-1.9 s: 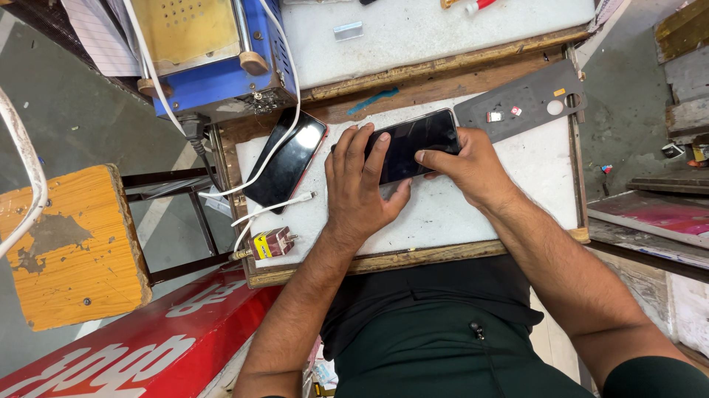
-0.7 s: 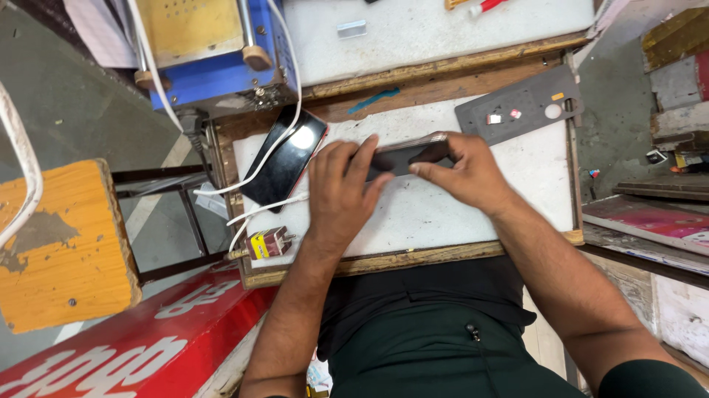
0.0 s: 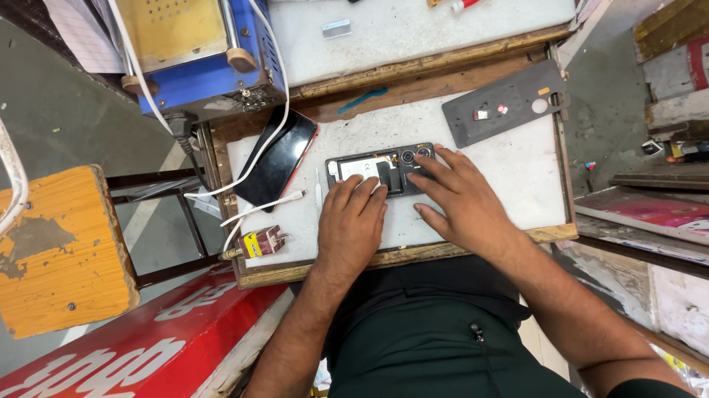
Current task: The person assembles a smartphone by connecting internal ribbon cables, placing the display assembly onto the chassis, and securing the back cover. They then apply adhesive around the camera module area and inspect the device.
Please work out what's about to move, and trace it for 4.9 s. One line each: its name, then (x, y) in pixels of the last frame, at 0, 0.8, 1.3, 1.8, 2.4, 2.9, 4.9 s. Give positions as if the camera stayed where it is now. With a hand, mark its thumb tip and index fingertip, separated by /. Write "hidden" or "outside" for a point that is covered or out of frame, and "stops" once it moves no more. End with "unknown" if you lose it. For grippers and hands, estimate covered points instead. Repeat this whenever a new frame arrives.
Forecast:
red screwdriver with white cap: (472, 1) (472, 1) (472, 1) (472, 1) outside outside hidden
left hand: (385, 209)/(384, 188) (279, 186)/(273, 178) (341, 152)/(333, 138) (467, 8)/outside outside outside unknown
right hand: (418, 208)/(411, 176) (409, 204)/(408, 175) (402, 207)/(406, 169) (398, 204)/(405, 168) stops

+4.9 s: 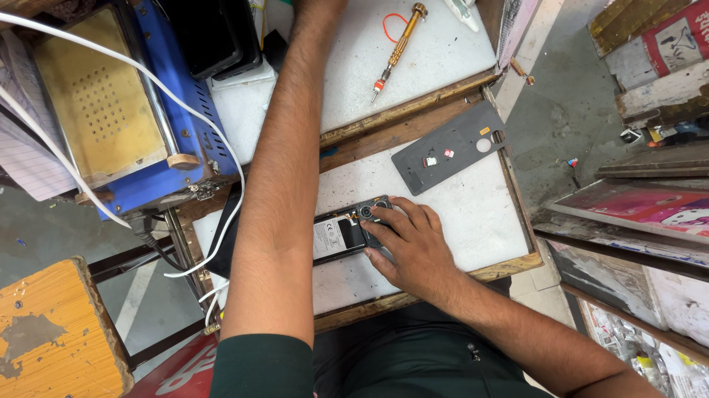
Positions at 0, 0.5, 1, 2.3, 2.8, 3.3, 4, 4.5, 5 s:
red screwdriver with white cap: hidden hidden hidden hidden (357, 185) (184, 234) (183, 225) (189, 226) (192, 224)

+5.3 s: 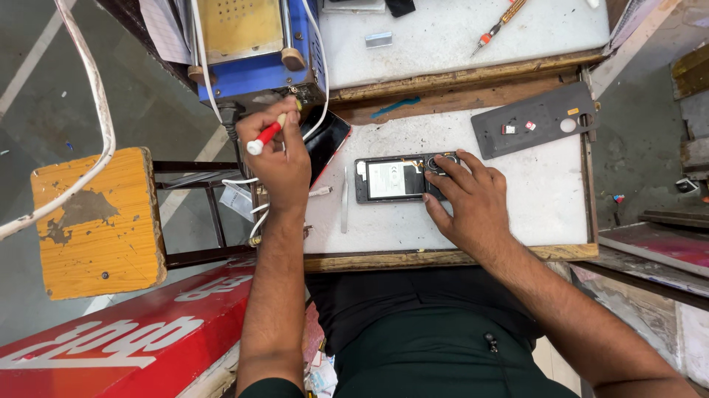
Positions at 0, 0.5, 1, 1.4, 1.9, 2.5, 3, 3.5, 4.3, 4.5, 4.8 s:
red screwdriver with white cap: (277, 126) (391, 178) (405, 117) (406, 121) (397, 133) (404, 125) (426, 138) hidden hidden hidden (392, 119)
left hand: (292, 113)/(274, 115) (404, 179)/(391, 171) (414, 126)/(387, 87) (415, 127)/(390, 85) (417, 139)/(375, 97) (429, 131)/(384, 87) (443, 149)/(426, 109) (433, 158)/(461, 134) (445, 152)/(458, 125) (438, 161)/(463, 138) (401, 123)/(380, 86)
right hand: (429, 201)/(431, 176) (429, 201)/(431, 175) (430, 201)/(430, 177) (429, 200)/(430, 178) (431, 201)/(430, 181) (433, 200)/(433, 185) (450, 189)/(446, 179) (444, 192)/(444, 182) (438, 194)/(437, 175) stops

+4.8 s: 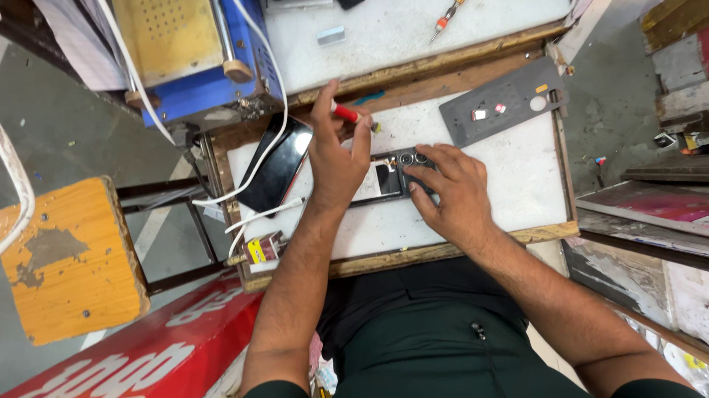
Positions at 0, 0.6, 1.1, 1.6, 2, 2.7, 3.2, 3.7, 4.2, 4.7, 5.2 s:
red screwdriver with white cap: (356, 118) (361, 133) (372, 150) (373, 152) hidden hidden hidden hidden hidden hidden hidden
left hand: (367, 120)/(338, 85) (374, 133)/(337, 95) (389, 149)/(349, 113) (388, 151)/(351, 116) (414, 172)/(421, 160) (410, 175)/(426, 154) (414, 178)/(431, 155) (411, 181)/(427, 160) (407, 182)/(422, 157) (411, 186)/(425, 162) (411, 180)/(430, 158)
right hand: (414, 189)/(408, 171) (418, 186)/(415, 164) (416, 188)/(412, 167) (417, 189)/(412, 168) (417, 187)/(416, 167) (418, 189)/(418, 170) (420, 190)/(418, 162) stops

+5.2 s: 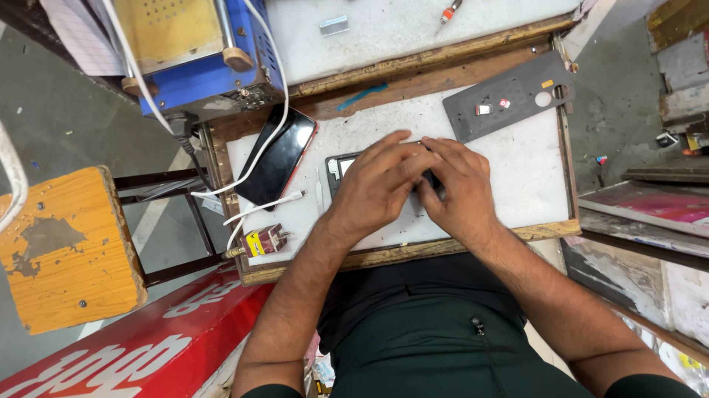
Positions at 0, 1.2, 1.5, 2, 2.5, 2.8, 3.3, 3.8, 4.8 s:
black smartphone with open back: (381, 172) (402, 169) (388, 172) (403, 177) (410, 179) (412, 190) (413, 193) (398, 160) (378, 146)
left hand: (412, 175)/(432, 153) (365, 167)/(414, 148) (349, 156)/(411, 156) (362, 170)/(424, 171) (365, 186)/(421, 167) (361, 191)/(428, 181) (362, 196)/(429, 180) (358, 160)/(412, 145) (340, 155)/(388, 127)
right hand: (423, 182)/(421, 156) (454, 160)/(447, 137) (429, 173)/(409, 149) (436, 181)/(425, 169) (454, 170)/(432, 176) (443, 197)/(429, 198) (442, 197)/(428, 199) (403, 210)/(413, 159) (311, 205)/(290, 161)

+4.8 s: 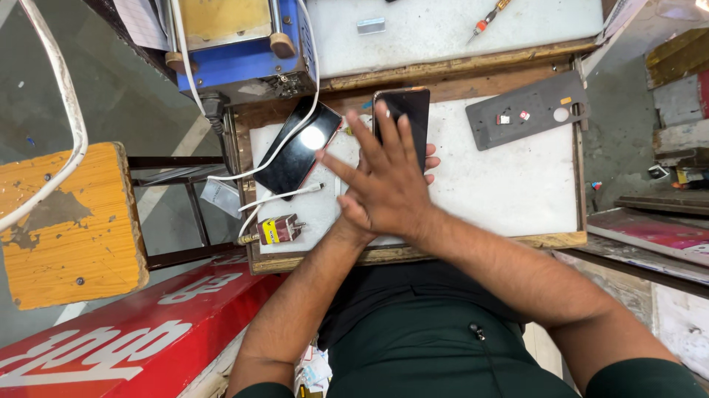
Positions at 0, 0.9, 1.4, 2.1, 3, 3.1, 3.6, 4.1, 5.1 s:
black smartphone with open back: (401, 146) (407, 170) (413, 162) (399, 160) (403, 160) (402, 160) (431, 175) (409, 162) (401, 163)
left hand: (365, 150)/(412, 129) (380, 194)/(419, 154) (385, 175)/(421, 138) (367, 168)/(414, 138) (357, 146)/(417, 137) (364, 148)/(420, 137) (431, 213)/(425, 155) (370, 147)/(416, 138) (361, 148)/(421, 148)
right hand: (334, 196)/(317, 151) (449, 148)/(424, 126) (459, 151)/(418, 147) (445, 154)/(411, 142) (443, 146)/(426, 161) (447, 139)/(421, 154) (492, 128)/(440, 115) (460, 137)/(445, 100) (436, 164)/(417, 149)

